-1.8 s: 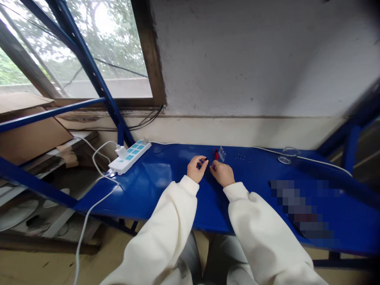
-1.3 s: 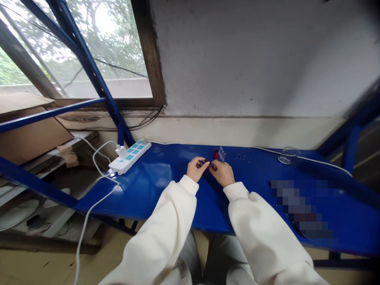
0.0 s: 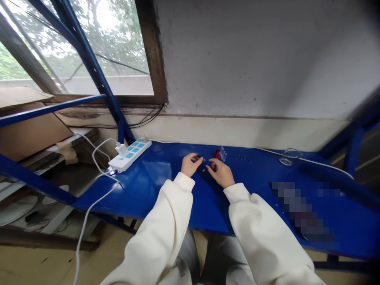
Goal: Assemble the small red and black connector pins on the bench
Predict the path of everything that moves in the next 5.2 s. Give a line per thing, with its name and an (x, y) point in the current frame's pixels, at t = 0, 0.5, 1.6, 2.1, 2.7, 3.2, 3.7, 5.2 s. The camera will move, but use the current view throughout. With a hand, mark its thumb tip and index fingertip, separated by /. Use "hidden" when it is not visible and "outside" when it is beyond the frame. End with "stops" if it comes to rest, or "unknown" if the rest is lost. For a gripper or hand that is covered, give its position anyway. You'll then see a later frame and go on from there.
black connector pin: (197, 158) (182, 158) stops
red connector pin: (217, 155) (217, 155) (217, 155) (217, 155) (216, 154) (214, 156) (210, 157) (212, 162)
left hand: (202, 158)/(200, 159) (184, 160)/(183, 161) (181, 161)/(180, 161) (192, 154)/(190, 150) (214, 163)/(220, 154) (213, 158)/(212, 158) (208, 159)/(207, 158) (213, 162)/(214, 160)
right hand: (209, 166)/(209, 162) (211, 166)/(208, 164) (215, 164)/(214, 165) (225, 164)/(227, 164) (224, 162)/(226, 160) (224, 161)/(225, 160) (220, 161)/(220, 163) (214, 163)/(214, 165)

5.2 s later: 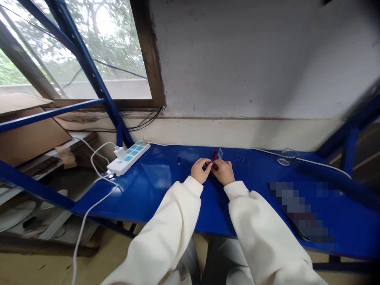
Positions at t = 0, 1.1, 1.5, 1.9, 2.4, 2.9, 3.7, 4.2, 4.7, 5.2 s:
red connector pin: (210, 164) (191, 152) (184, 158) stops
red connector pin: hidden (216, 156) (216, 156) (216, 156) (216, 156) (216, 156) (216, 156) (215, 158) (207, 161) (204, 159)
left hand: (211, 164)/(212, 162) (190, 150)/(190, 150) (183, 155)/(184, 156) (183, 156)/(183, 156) (183, 157)/(183, 157) (183, 158)/(184, 156) (213, 162)/(218, 154) (212, 159)/(213, 159) (205, 162)/(204, 161) (201, 160)/(199, 160)
right hand: (212, 165)/(212, 167) (208, 167)/(207, 165) (209, 167)/(207, 166) (208, 167)/(207, 166) (209, 167)/(207, 166) (209, 167)/(208, 166) (218, 165)/(218, 159) (215, 165)/(216, 159) (213, 166)/(213, 162) (217, 159)/(216, 159)

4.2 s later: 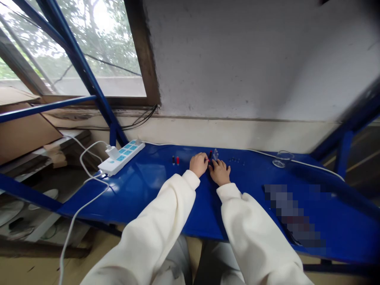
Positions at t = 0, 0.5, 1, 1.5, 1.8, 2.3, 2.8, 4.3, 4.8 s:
red connector pin: (209, 159) (201, 162) (199, 160) (203, 162) (204, 165) (184, 160) stops
clear plastic sleeve: (214, 158) (210, 158) (206, 160) (208, 161) hidden hidden hidden (182, 165) (182, 165)
left hand: (207, 160)/(208, 160) (200, 163)/(198, 162) (195, 161)/(194, 161) (201, 162)/(199, 161) (205, 165)/(203, 164) (184, 157)/(184, 156) (182, 158)/(183, 158) (206, 161)/(210, 155) (203, 159)/(207, 156)
right hand: (210, 166)/(212, 160) (208, 167)/(208, 163) (211, 161)/(210, 160) (209, 162)/(208, 160) (210, 162)/(206, 159) (207, 165)/(203, 162) (206, 166)/(203, 163) (213, 166)/(213, 161) (211, 165)/(213, 159)

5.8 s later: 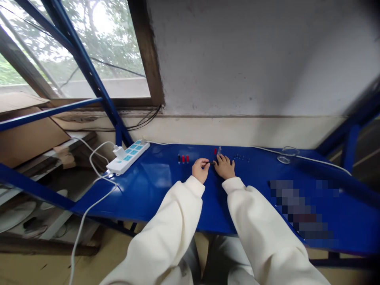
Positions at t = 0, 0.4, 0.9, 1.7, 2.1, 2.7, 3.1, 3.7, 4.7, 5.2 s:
black connector pin: (207, 164) (204, 161) (201, 160) (202, 162) (204, 160) (203, 160) (205, 162) (209, 160) (207, 163) (196, 159)
clear plastic sleeve: (218, 154) (215, 154) (212, 157) (212, 155) (212, 156) (211, 158) (211, 160) hidden hidden hidden
left hand: (209, 164)/(209, 161) (206, 161)/(204, 159) (205, 160)/(202, 158) (204, 158)/(202, 159) (208, 159)/(206, 157) (206, 158)/(205, 157) (209, 160)/(208, 159) (208, 158)/(206, 158) (191, 155)/(195, 160) (187, 155)/(191, 162)
right hand: (215, 161)/(217, 155) (215, 162)/(214, 161) (219, 156)/(218, 157) (220, 155)/(219, 157) (219, 156)/(218, 158) (217, 157)/(217, 158) (214, 160)/(214, 161) (215, 158)/(215, 159) (206, 164)/(207, 164) (196, 163)/(197, 163)

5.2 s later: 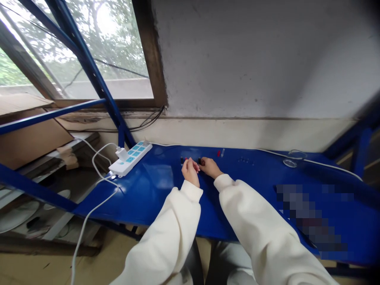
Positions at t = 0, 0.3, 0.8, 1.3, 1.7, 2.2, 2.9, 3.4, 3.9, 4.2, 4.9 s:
red connector pin: (219, 154) (219, 154) (219, 154) (219, 153) (216, 162) (208, 165) (208, 166) (197, 155) (197, 155) (197, 155) (191, 154)
left hand: (191, 158)/(195, 165) (190, 158)/(193, 167) (213, 166)/(211, 175) (215, 169)/(214, 177) (213, 168)/(214, 158) (206, 165)/(207, 163) (209, 163)/(207, 164) (192, 158)/(190, 160) (188, 160)/(187, 160) (176, 158)/(175, 154) (182, 162)/(189, 158)
right hand: (199, 166)/(200, 166) (197, 166)/(199, 166) (219, 161)/(221, 161) (217, 155)/(219, 155) (216, 163)/(216, 164) (211, 167)/(212, 169) (213, 165)/(212, 166) (219, 162)/(219, 166) (219, 159)/(218, 162) (210, 155)/(208, 155) (191, 153)/(190, 154)

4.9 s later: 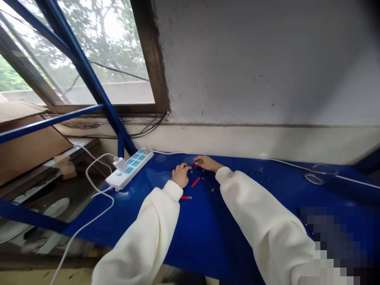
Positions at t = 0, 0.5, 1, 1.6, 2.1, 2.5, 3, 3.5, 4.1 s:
red connector pin: (196, 165) (195, 166) (206, 161) (221, 171) (217, 180) (219, 181) stops
left hand: (185, 174)/(193, 169) (187, 172)/(191, 172) (189, 174)/(192, 174) (191, 178)/(195, 179) (196, 170)/(198, 170) (214, 175)/(214, 173) (216, 178)/(212, 177) (222, 185)/(218, 176) (217, 179)/(217, 176)
right hand: (196, 163)/(194, 163) (197, 166)/(196, 165) (209, 162)/(209, 161) (223, 172)/(223, 172) (219, 182)/(220, 180) (221, 181)/(221, 180) (222, 182)/(222, 178) (224, 182)/(223, 182) (225, 181)/(222, 181)

